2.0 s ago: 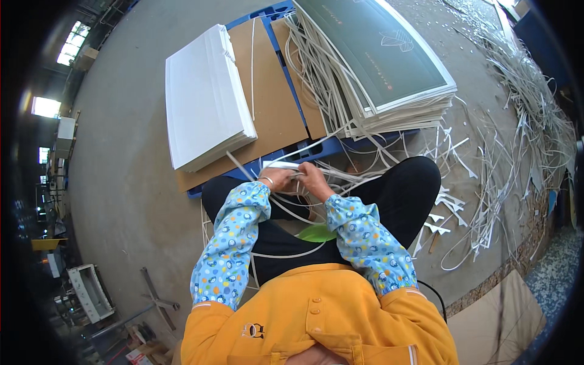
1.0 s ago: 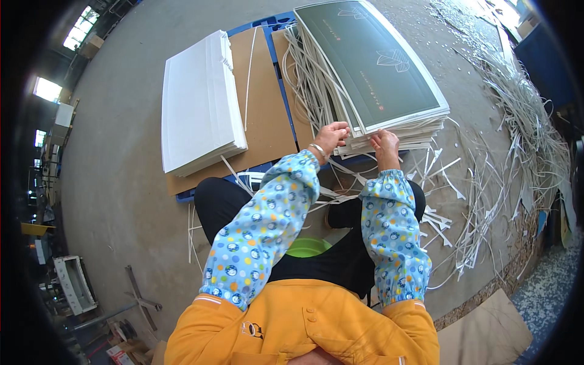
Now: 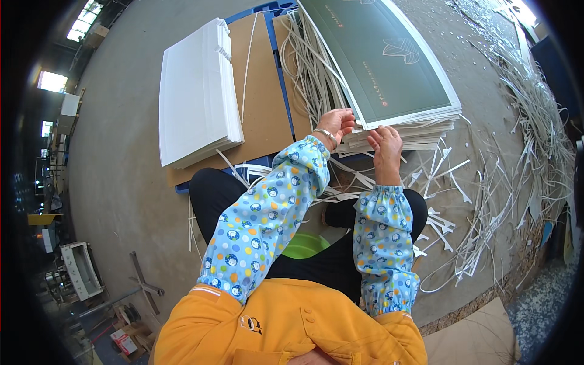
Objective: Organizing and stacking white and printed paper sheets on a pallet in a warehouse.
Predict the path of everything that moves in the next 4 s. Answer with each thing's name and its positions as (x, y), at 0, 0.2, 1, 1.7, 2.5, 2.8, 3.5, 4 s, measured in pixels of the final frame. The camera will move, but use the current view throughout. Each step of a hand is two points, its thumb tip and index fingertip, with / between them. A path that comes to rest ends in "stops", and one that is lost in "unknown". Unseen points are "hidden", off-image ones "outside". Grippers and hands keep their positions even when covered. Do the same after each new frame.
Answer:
batch of green printed sheets with white backs: (379, 57) (379, 56) (358, 77) (366, 81) (330, 116) (311, 104) (344, 64) (346, 55)
left hand: (348, 110)/(350, 111) (352, 100)/(354, 101) (308, 137)/(308, 134) (319, 142)/(322, 138) (264, 164)/(264, 149) (171, 152)/(162, 135) (233, 71)/(230, 61) (240, 65)/(235, 53)
right hand: (381, 125)/(382, 124) (385, 124)/(385, 122) (440, 133)/(443, 133) (443, 149)/(443, 150) (419, 166)/(445, 157) (407, 116)/(423, 112) (436, 33)/(449, 23) (419, 18)/(442, 14)

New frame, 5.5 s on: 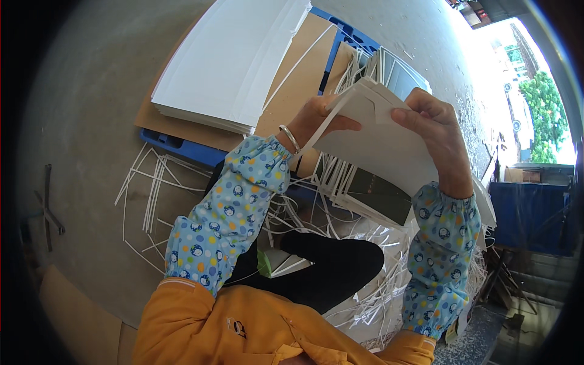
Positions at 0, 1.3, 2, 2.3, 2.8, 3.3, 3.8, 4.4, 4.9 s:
batch of green printed sheets with white backs: (388, 146) (386, 153) (401, 158) (401, 155) (397, 152) (395, 152) (393, 155) (415, 163) (416, 185)
long white paper edge trim: (370, 89) (477, 72) (511, 267) (467, 265) hidden hidden hidden hidden hidden
white paper edge trim piece: hidden hidden hidden hidden (477, 194) (511, 261) (536, 240) hidden hidden
left hand: (357, 131)/(361, 111) (345, 121)/(345, 110) (349, 112)/(348, 100) (349, 111)/(347, 99) (343, 114)/(342, 102) (343, 114)/(343, 102) (340, 116)/(340, 103) (449, 165)/(472, 131) (440, 174)/(442, 167)
right hand: (396, 113)/(401, 124) (508, 114)/(497, 126) (535, 281)/(539, 278) (511, 275)/(516, 276) (449, 185)/(451, 190) (510, 263)/(510, 265) (463, 199)/(484, 182) (458, 203)/(464, 208) (464, 255)/(471, 243)

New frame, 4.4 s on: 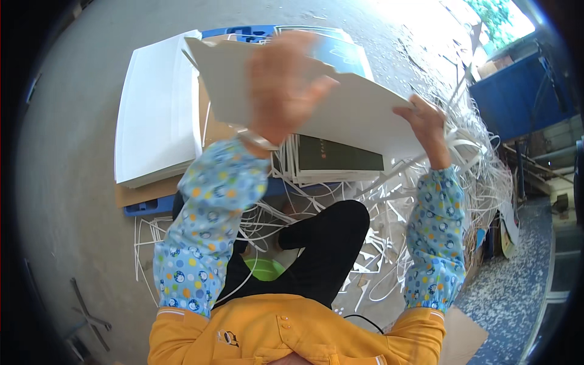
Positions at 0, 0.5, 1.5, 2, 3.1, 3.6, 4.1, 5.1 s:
batch of green printed sheets with white backs: (328, 105) (346, 123) (349, 124) (366, 126) (223, 70) (345, 51) (312, 105) (320, 111)
left hand: (326, 83)/(307, 37) (362, 98)/(360, 91) (360, 109)/(362, 97) (333, 91)/(331, 81) outside (314, 16)/outside (378, 121)/(379, 115) (232, 58)/(221, 63)
right hand: (398, 113)/(410, 114) (452, 162)/(452, 146) (430, 153)/(435, 144) (377, 182)/(397, 167) (317, 176)/(323, 155) (375, 202)/(382, 193) (397, 131)/(407, 124) (404, 114)/(410, 110)

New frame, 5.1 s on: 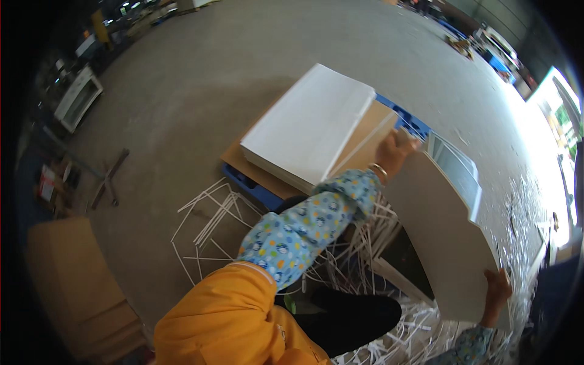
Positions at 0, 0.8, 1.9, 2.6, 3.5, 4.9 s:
batch of green printed sheets with white backs: (443, 233) (435, 218) (350, 72) (305, 124) (311, 125) (320, 127)
left hand: (417, 141)/(403, 135) (418, 146)/(401, 137) (282, 121)/(278, 119) (264, 150)/(258, 151) (253, 141)/(247, 138) (333, 176)/(339, 165)
right hand: (490, 274)/(496, 274) (489, 257)/(496, 251) (424, 39)/(422, 45) (337, 161)/(339, 158) (319, 187)/(332, 184) (416, 236)/(434, 222)

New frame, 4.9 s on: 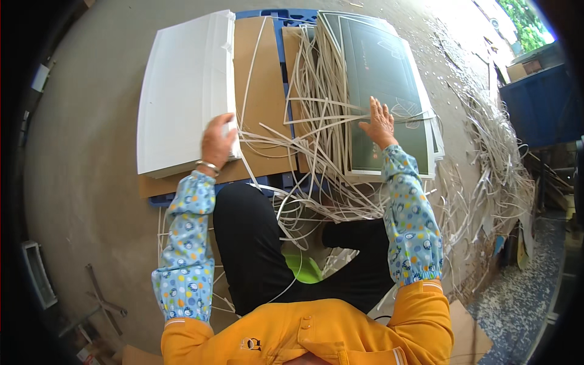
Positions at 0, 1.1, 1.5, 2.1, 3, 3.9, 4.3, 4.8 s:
batch of green printed sheets with white backs: (383, 91) (389, 83) (392, 87) (390, 93) (393, 97) (385, 90) (363, 94) (362, 89)
left hand: (233, 130)/(231, 115) (351, 144)/(356, 140) (368, 159)/(367, 154) (373, 155)/(370, 153) (362, 155)/(362, 151) (379, 133)/(370, 127) (322, 138)/(317, 132) (326, 138)/(311, 127)
right hand: (362, 123)/(373, 98) (414, 145)/(415, 145) (405, 155)/(405, 156) (410, 155)/(408, 158) (420, 154)/(419, 157) (428, 154)/(426, 160) (428, 157)/(428, 158) (413, 156)/(420, 159)

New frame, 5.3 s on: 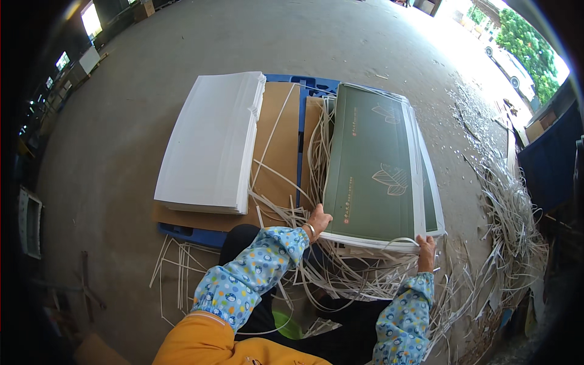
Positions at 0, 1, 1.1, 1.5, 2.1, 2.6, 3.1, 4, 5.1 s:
batch of green printed sheets with white backs: (374, 164) (351, 195) (336, 206) (313, 226) (201, 125) (188, 119) (171, 138) (391, 174) (368, 186)
green printed sheet with white border: hidden (418, 247) (418, 247) (402, 219) (393, 202) (409, 179) (407, 196) stops
left hand: (329, 217)/(325, 213) (310, 236)/(313, 232) (295, 235)/(292, 227) (196, 220)/(190, 209) (83, 98)/(82, 88) (80, 77)/(80, 69) (47, 80)/(57, 66) (278, 142)/(281, 129) (309, 169)/(313, 158)
right hand: (418, 236)/(420, 237) (383, 268)/(375, 259) (380, 261)/(379, 254) (411, 241)/(434, 243) (405, 255)/(402, 255) (398, 222)/(397, 221) (369, 195)/(406, 181) (501, 198)/(511, 185) (364, 160)/(381, 153)

